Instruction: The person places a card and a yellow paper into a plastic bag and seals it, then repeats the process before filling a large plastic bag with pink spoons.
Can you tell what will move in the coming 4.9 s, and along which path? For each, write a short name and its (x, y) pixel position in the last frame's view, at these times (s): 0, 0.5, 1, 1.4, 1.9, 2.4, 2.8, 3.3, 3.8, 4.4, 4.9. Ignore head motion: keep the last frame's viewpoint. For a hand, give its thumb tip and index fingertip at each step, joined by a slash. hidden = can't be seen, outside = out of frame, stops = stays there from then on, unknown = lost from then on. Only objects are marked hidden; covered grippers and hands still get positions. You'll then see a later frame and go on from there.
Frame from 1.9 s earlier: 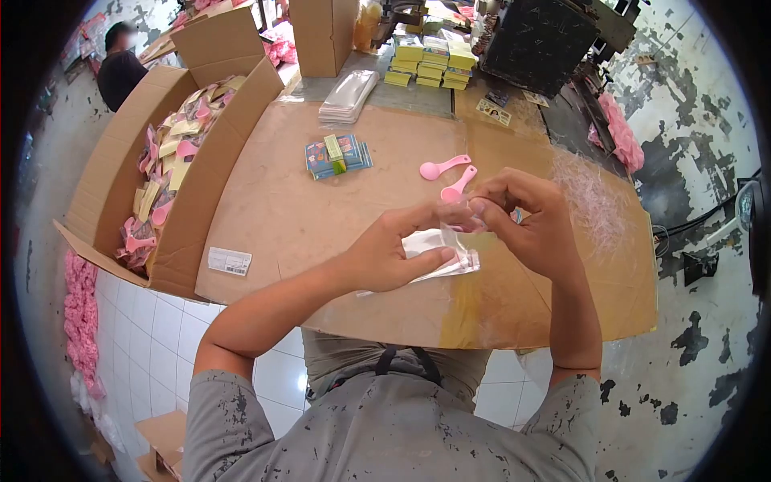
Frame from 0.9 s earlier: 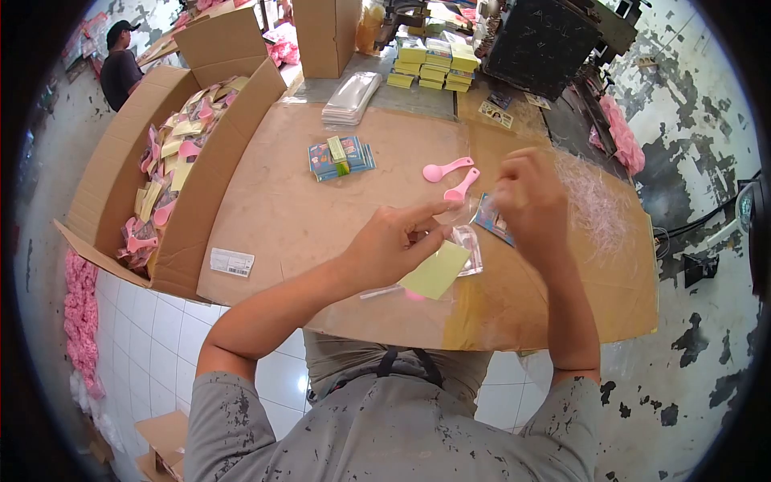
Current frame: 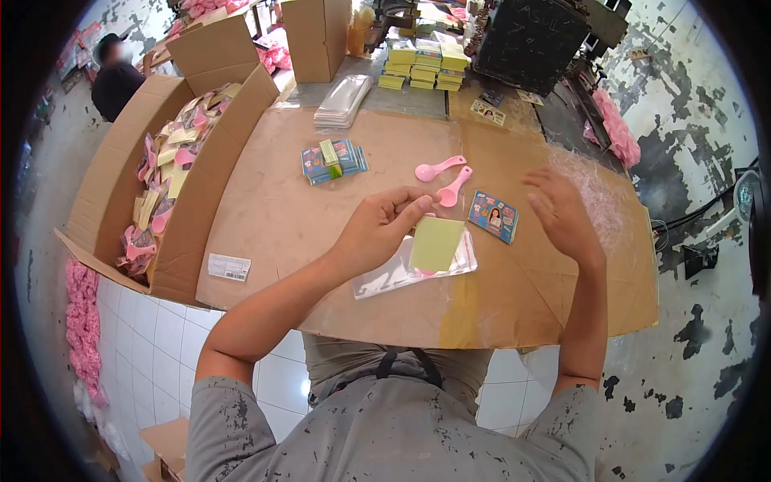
clear packet with card and pink spoon: (436, 243) (441, 237) (448, 244) (445, 244) (447, 222) hidden hidden hidden hidden hidden hidden
blue picture card with yellow back: (493, 216) hidden hidden hidden hidden (493, 216) (501, 211) (461, 256) (478, 206) (457, 226) (422, 236)
small clear plastic bag: hidden hidden hidden hidden hidden (412, 259) (415, 257) (408, 229) (421, 230) (439, 236) (420, 239)
left hand: (426, 204)/(438, 199) (431, 215)/(438, 201) (427, 219)/(442, 210) (433, 222)/(444, 210) (433, 208)/(439, 187) (382, 167)/(381, 143) (427, 239)/(424, 223) (423, 218)/(421, 217) (431, 220)/(432, 210) (438, 237)/(443, 215) (433, 226)/(435, 211)
right hand: (532, 198)/(529, 180) (463, 214)/(455, 201) (475, 222)/(465, 216) (471, 223)/(464, 212) (468, 222)/(462, 191) (506, 217)/(505, 198) (515, 205)/(517, 194) (467, 258)/(462, 250) (487, 209)/(488, 189) (462, 224)/(462, 206) (465, 187)/(453, 173)

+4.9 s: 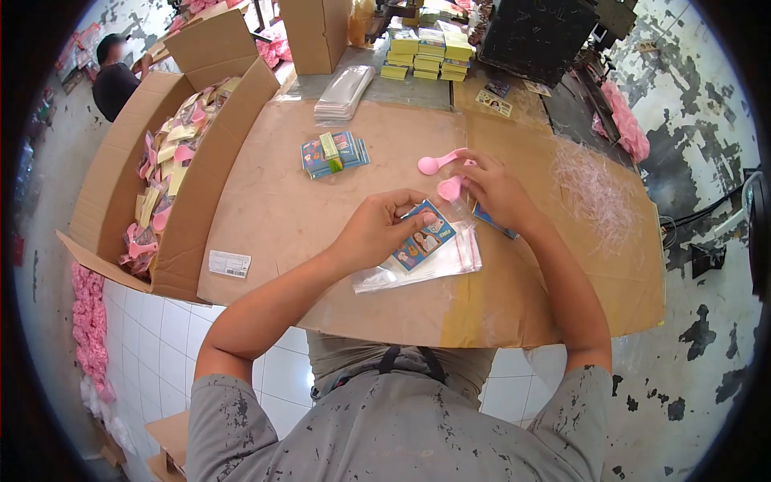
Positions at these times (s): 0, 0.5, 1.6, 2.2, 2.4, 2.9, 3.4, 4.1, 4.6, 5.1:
blue picture card with yellow back: (420, 235) (417, 229) (424, 264) (447, 234) (437, 258) (420, 262) (422, 264) (427, 237) (435, 244) (446, 239)
pink plastic spoon: (454, 184) (459, 196) (415, 260) (462, 233) hidden hidden hidden (436, 242) (432, 267) (451, 262)
small clear plastic bag: (420, 236) (413, 234) (419, 262) (448, 228) (435, 253) (416, 259) (421, 262) (427, 239) (435, 244) (447, 240)
left hand: (434, 222)/(437, 207) (430, 211)/(433, 194) (438, 233)/(451, 223) (443, 248)/(460, 210) (447, 241)/(459, 209) (434, 220)/(443, 195) (442, 229)/(443, 204) (423, 200)/(439, 197) (426, 204)/(441, 201) (427, 213)/(431, 205)
right hand: (469, 181)/(457, 166) (482, 198)/(474, 190) (480, 202)/(430, 176) (471, 201)/(473, 190) (456, 207)/(456, 190) (442, 203)/(440, 188) (476, 173)/(479, 162) (585, 196)/(584, 176) (458, 220)/(453, 207) (470, 213)/(464, 207)

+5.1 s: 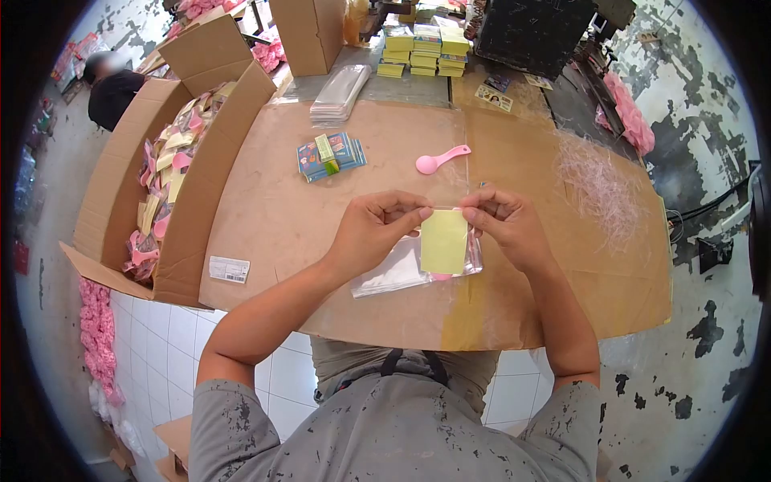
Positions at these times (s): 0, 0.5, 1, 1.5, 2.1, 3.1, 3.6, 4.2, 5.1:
blue picture card with yellow back: (443, 241) (441, 244) (438, 234) (228, 74) hidden hidden hidden hidden hidden
blue picture card with yellow back: (499, 209) (499, 209) (499, 209) (496, 214) (501, 205) (459, 233) (407, 240) (399, 230) (421, 279)
pink plastic spoon: (441, 159) (441, 159) (441, 159) (441, 159) (441, 159) (441, 159) (441, 159) (464, 188) (435, 263)
small clear plastic bag: (443, 243) (441, 246) (438, 238) (228, 74) hidden hidden hidden hidden hidden
small clear plastic bag: (398, 270) (398, 270) (398, 270) (398, 270) (415, 261) (426, 246) (402, 235) (384, 235) (406, 283)
left hand: (423, 215)/(428, 206) (419, 217)/(427, 208) (420, 206)/(424, 191) (274, 121)/(284, 100) (422, 234)/(420, 218) (432, 236)/(434, 196) (424, 223)/(424, 188) (418, 212)/(419, 185) (428, 237)/(445, 209)
right hand: (467, 213)/(462, 207) (475, 219)/(464, 214) (459, 233)/(451, 208) (495, 195)/(491, 183) (517, 204)/(517, 196) (472, 220)/(467, 200) (456, 172)/(443, 167) (488, 186)/(478, 179) (454, 241)/(446, 233)

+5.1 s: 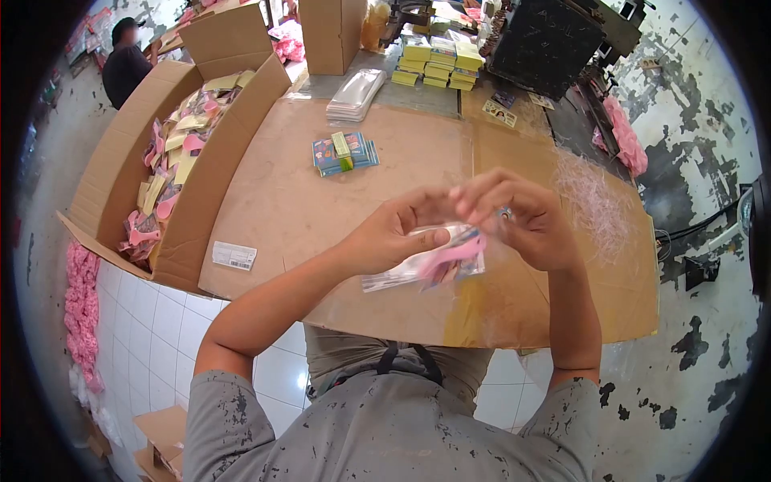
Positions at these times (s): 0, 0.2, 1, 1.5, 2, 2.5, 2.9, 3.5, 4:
blue picture card with yellow back: (451, 261) (460, 231) (432, 248) (435, 258) (427, 245) (438, 239) (447, 240) stops
pink plastic spoon: (452, 255) (461, 229) (422, 279) (412, 284) (429, 250) (445, 218) (447, 262) (449, 272) (449, 272)
small clear plastic bag: (451, 257) (461, 226) (432, 244) (435, 255) (427, 245) (438, 241) (447, 241) stops
left hand: (446, 231)/(461, 208) (445, 246)/(460, 206) (436, 216)/(446, 191) (439, 236)/(453, 186) (432, 215)/(445, 207) (435, 207)/(448, 204) (434, 214)/(440, 203) (430, 221)/(440, 213) (434, 219)/(441, 210)
right hand: (473, 234)/(467, 226) (485, 207)/(481, 199) (469, 194)/(467, 180) (472, 180)/(478, 169) (613, 207)/(614, 190) (499, 217)/(491, 205) (469, 222)/(464, 211) (481, 223)/(472, 221) (471, 231)/(466, 202)

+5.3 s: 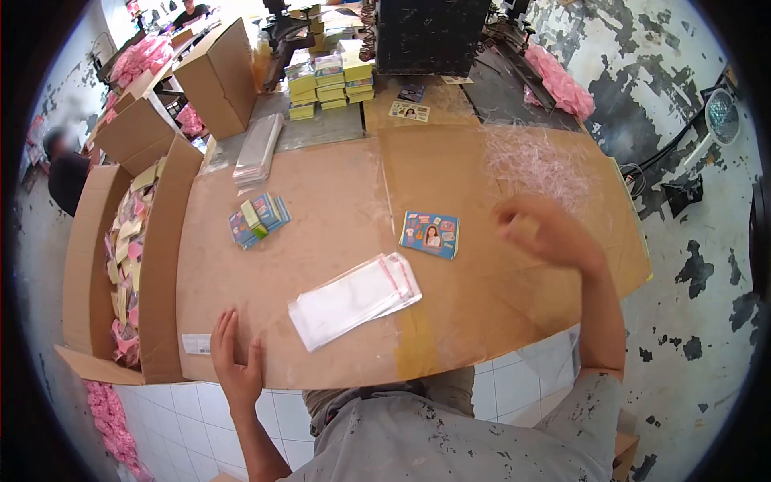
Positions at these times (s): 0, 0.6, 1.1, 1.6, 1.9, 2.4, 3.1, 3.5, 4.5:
large bag of pink spoons: (569, 93) (554, 81) (560, 84) (603, 104) (601, 120) (302, 163) (223, 277) (256, 249) (239, 258)
left hand: (249, 341)/(234, 315) (246, 335)/(241, 314) (246, 335)/(242, 315) (246, 335)/(241, 316) (249, 338)/(242, 323) (244, 348)/(235, 334) (238, 347)/(198, 323) (203, 307)/(195, 278) (327, 240)/(324, 230)
right hand: (506, 236)/(500, 218) (570, 100)/(572, 77) (574, 105)/(575, 102) (626, 95)/(627, 94) (626, 94)/(625, 90) (343, 102)/(350, 94) (254, 272)/(231, 249) (351, 211)/(346, 182) (348, 227)/(351, 216)

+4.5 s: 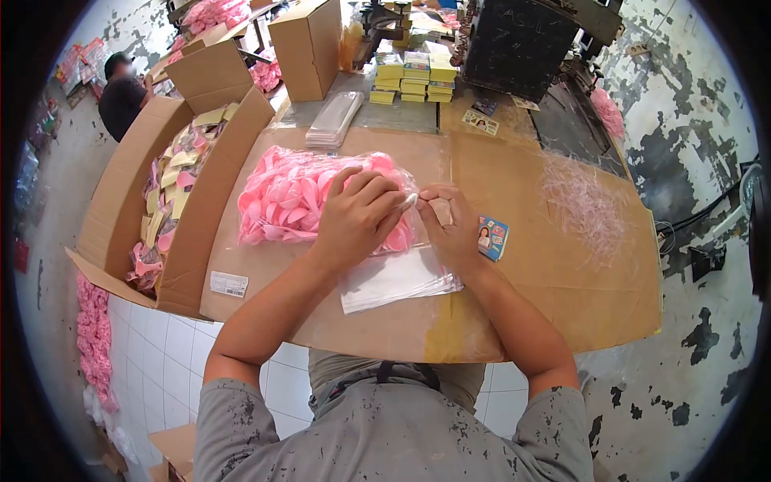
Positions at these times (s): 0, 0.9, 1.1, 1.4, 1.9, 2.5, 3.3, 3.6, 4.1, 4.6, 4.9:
left hand: (401, 209)/(402, 199) (406, 216)/(412, 202) (406, 222)/(411, 212) (402, 224)/(408, 215) (401, 231)/(408, 223) (406, 222)/(411, 212) (397, 210)/(401, 184) (397, 210)/(401, 186) (412, 218)/(407, 204) (407, 222)/(412, 219) (401, 254)/(409, 237)
right hand: (421, 203)/(427, 194) (425, 212)/(425, 200) (423, 213)/(424, 202) (429, 211)/(422, 205) (428, 220)/(425, 211) (428, 209)/(428, 203) (419, 217)/(417, 201) (421, 216)/(418, 201) (425, 200)/(420, 198) (439, 200)/(424, 190) (446, 191)/(436, 183)

